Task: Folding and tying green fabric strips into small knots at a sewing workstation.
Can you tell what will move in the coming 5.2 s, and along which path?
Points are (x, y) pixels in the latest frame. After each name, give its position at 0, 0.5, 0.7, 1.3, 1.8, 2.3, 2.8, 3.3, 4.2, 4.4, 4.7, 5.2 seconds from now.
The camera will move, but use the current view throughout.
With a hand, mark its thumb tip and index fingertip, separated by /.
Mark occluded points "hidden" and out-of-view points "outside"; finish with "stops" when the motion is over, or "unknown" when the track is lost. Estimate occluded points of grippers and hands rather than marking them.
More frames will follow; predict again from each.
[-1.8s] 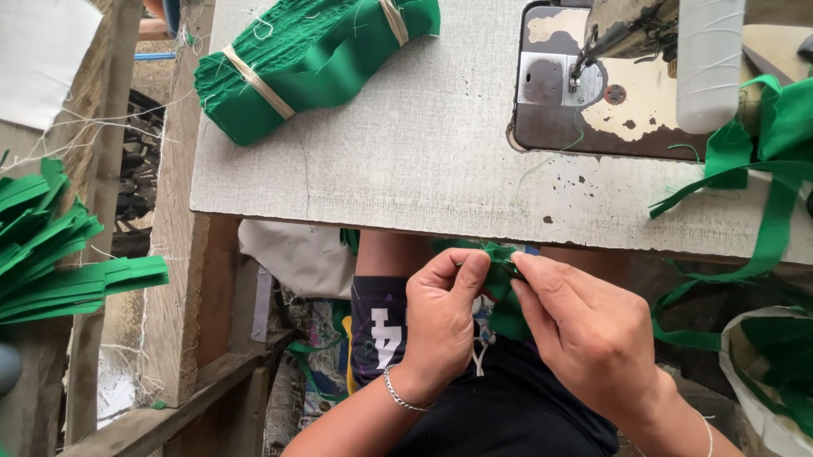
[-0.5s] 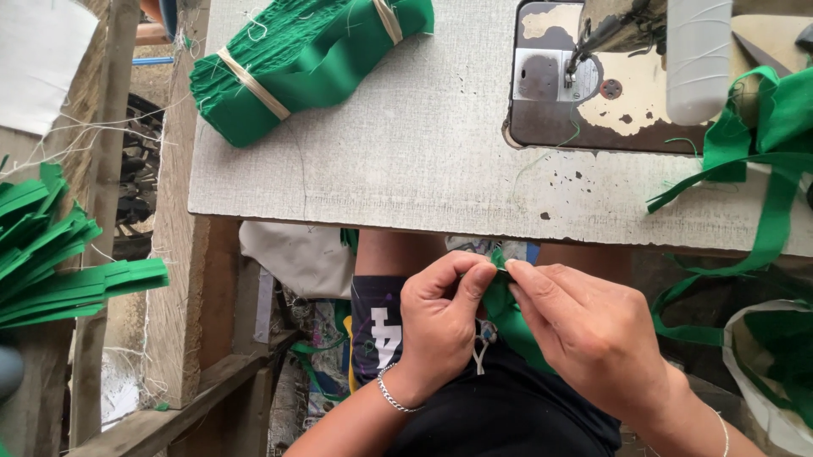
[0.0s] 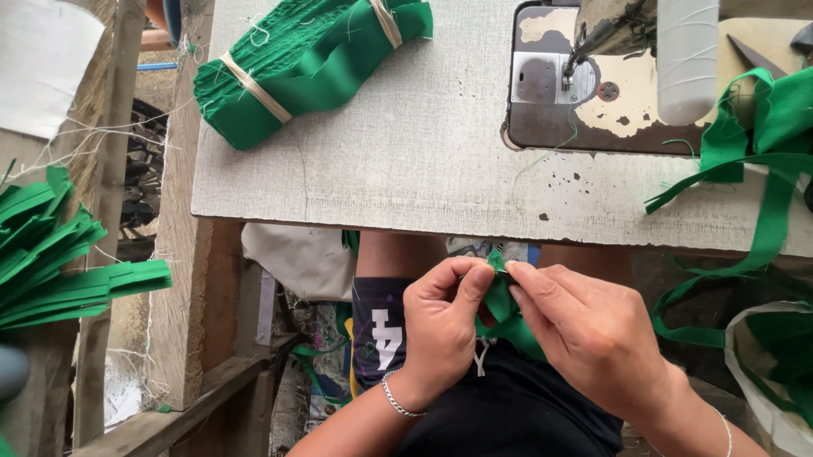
green fabric strip: (499, 294) (501, 297) (502, 298) (509, 306) (499, 319) (494, 273) (502, 313) (492, 310) (510, 295) (513, 301) (512, 307) (493, 326)
blue-handled thread snips: (509, 278) (513, 284) (511, 287) (542, 281) (538, 265) (548, 286) (540, 289) (534, 284) (557, 262) (579, 284) (548, 295) (562, 284)
left hand: (487, 270)/(494, 280) (487, 282)/(493, 277) (488, 285)/(496, 283) (481, 270)/(490, 276) (492, 282)/(488, 266) (483, 272)/(488, 271) (481, 265)/(484, 281) (486, 260)/(485, 276) (492, 255)/(508, 256) (497, 261)/(506, 267) (496, 277)/(506, 276) (498, 269)/(501, 279)
right hand: (518, 290)/(512, 264) (520, 297)/(514, 266) (520, 301)/(513, 270) (510, 279)/(510, 284) (505, 270)/(503, 265) (499, 274)/(507, 268) (502, 271)/(502, 270) (507, 265)/(501, 272) (525, 261)/(516, 257) (530, 280)/(534, 249) (514, 283)/(514, 272) (522, 288)/(521, 258)

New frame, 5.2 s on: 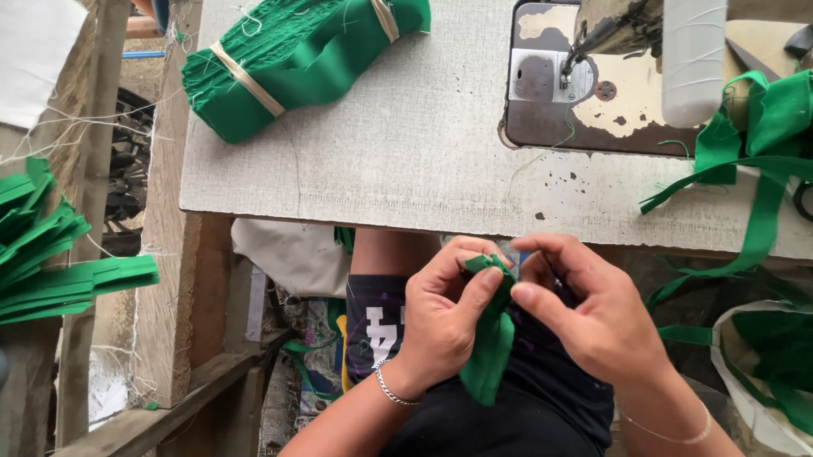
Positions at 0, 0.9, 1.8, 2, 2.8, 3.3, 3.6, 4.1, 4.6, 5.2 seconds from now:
green fabric strip: (490, 328) (492, 284) (492, 282) (492, 282) (496, 283) (499, 286) (517, 313) (507, 313) (499, 336) (499, 297)
blue-handled thread snips: (559, 286) (527, 259) (528, 259) (527, 260) (527, 275) (558, 285) (561, 280) (577, 271) (580, 283) (545, 281)
left hand: (496, 270)/(499, 280) (501, 276)/(502, 277) (501, 277)/(503, 273) (500, 275)/(503, 272) (504, 277)/(505, 274) (506, 283)/(510, 276) (509, 292)/(521, 290) (518, 275)/(519, 286) (517, 273)/(517, 286) (521, 284)/(521, 286)
right hand: (519, 289)/(518, 258) (535, 277)/(519, 256) (532, 277)/(519, 255) (537, 276)/(521, 257) (534, 279)/(523, 257) (522, 280)/(513, 281) (528, 275)/(532, 290) (539, 269)/(532, 276) (566, 298)/(565, 261) (552, 295)/(549, 276)

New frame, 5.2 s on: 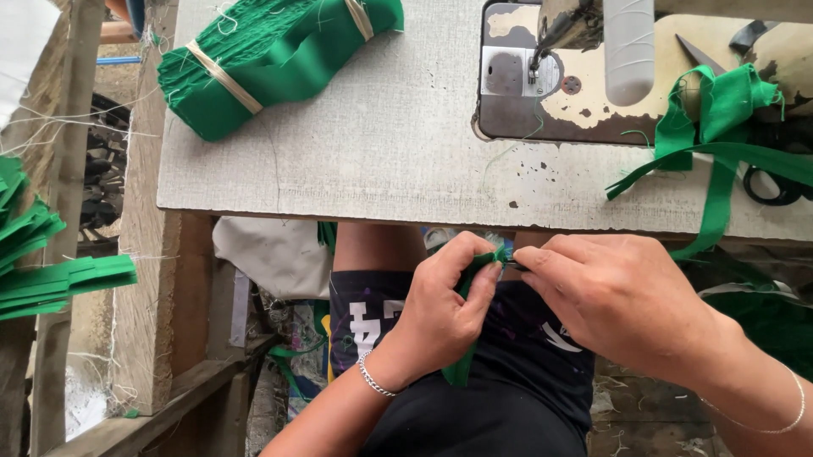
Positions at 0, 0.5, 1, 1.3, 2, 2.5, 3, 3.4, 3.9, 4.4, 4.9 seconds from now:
green fabric strip: (475, 279) (479, 273) (483, 275) (494, 280) (482, 267) (477, 269) (474, 280) (479, 303) (474, 287) (475, 267) (475, 264)
blue-handled thread snips: (518, 263) (519, 266) (517, 270) (524, 267) (541, 259) (538, 257) (520, 257) (525, 245) (534, 258) (514, 266) (510, 267)
left hand: (496, 266)/(496, 268) (496, 267)/(497, 269) (500, 271)/(501, 275) (508, 279)/(504, 287) (492, 270)/(494, 269) (459, 252)/(457, 275) (476, 252)/(475, 266) (476, 251)/(483, 259) (487, 258)/(479, 273) (485, 264)/(486, 264) (486, 263)/(484, 268)
right hand: (526, 277)/(522, 258) (530, 279)/(522, 258) (538, 276)/(531, 270) (539, 284)/(562, 295) (513, 262)/(512, 276) (503, 256)/(501, 247) (490, 249)/(486, 263) (498, 246)/(488, 257) (505, 258)/(502, 255) (516, 277)/(518, 257) (512, 277)/(510, 258)

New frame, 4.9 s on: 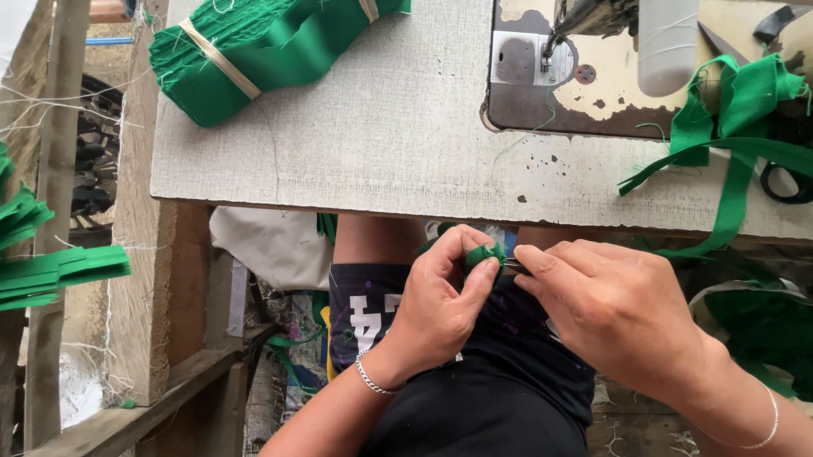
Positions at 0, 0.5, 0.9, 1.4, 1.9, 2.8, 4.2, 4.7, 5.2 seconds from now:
green fabric strip: (483, 261) (484, 262) (491, 274) (479, 276) (487, 290) (476, 259) (482, 263) stops
blue-handled thread snips: (518, 265) (516, 265) (542, 263) (572, 262) (537, 253) (509, 262) hidden hidden hidden
left hand: (494, 261)/(492, 266) (496, 261)/(493, 270) (500, 278)/(492, 287) (489, 265)/(485, 272) (482, 253)/(481, 277) (487, 258)/(482, 267) (489, 262)/(485, 269) (491, 264)/(481, 276) (492, 268)/(476, 281)
right hand: (520, 275)/(520, 256) (519, 271)/(521, 255) (531, 290)/(530, 279) (531, 273)/(521, 256) (506, 255)/(500, 270) (516, 276)/(521, 256) (520, 283)/(524, 267) (529, 278)/(527, 272) (540, 276)/(541, 292)

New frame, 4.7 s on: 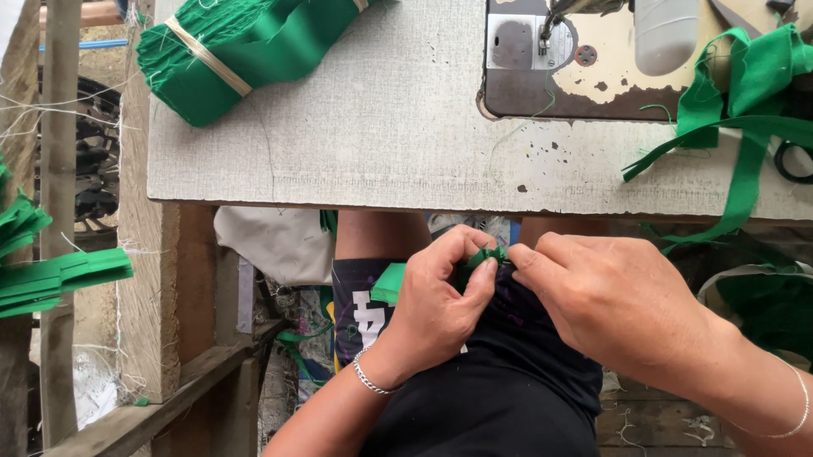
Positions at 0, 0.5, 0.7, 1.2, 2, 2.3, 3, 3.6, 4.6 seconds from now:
green fabric strip: (483, 259) (483, 260) (483, 259) (481, 261) (483, 285) (490, 289) (579, 244) (548, 226) (491, 179)
blue-handled thread snips: hidden hidden hidden (542, 245) (537, 244) (544, 236) hidden hidden (559, 86)
left hand: (489, 260)/(480, 272) (491, 264)/(474, 277) (491, 262)/(476, 276) (486, 256)/(475, 271) (494, 256)/(486, 246) (488, 250)/(483, 247) outside outside unknown
right hand: (530, 272)/(528, 267) (541, 270)/(542, 287) (543, 270)/(540, 285) (509, 260)/(513, 257) (504, 242)/(493, 264) (510, 241)/(499, 252) (461, 61)/(442, 12) (592, 166)/(590, 164) (526, 91)/(526, 101)

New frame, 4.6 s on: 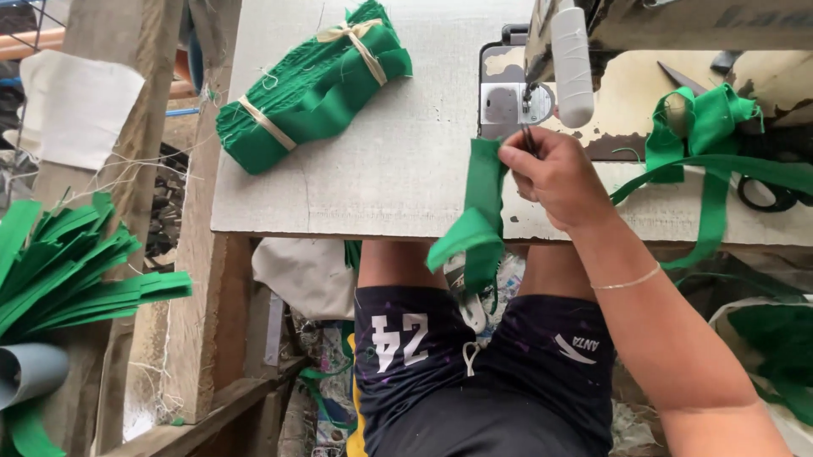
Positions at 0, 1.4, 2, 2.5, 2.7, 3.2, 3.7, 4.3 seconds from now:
green fabric strip: (480, 218) (446, 239) (439, 282) (456, 293) (453, 300) (457, 298) (475, 317) (460, 293)
blue-handled thread snips: (528, 142) (541, 147) (555, 154) stops
small metal fastener: hidden hidden hidden (448, 220) (451, 223) (450, 224) (463, 250) (471, 245)
right hand: (505, 147)/(505, 154) (521, 158)/(545, 133) (475, 214)/(466, 202) (477, 234)/(473, 219) (477, 234)/(470, 224) (486, 234)/(470, 234) (484, 248)/(469, 252) (486, 238)/(478, 238)

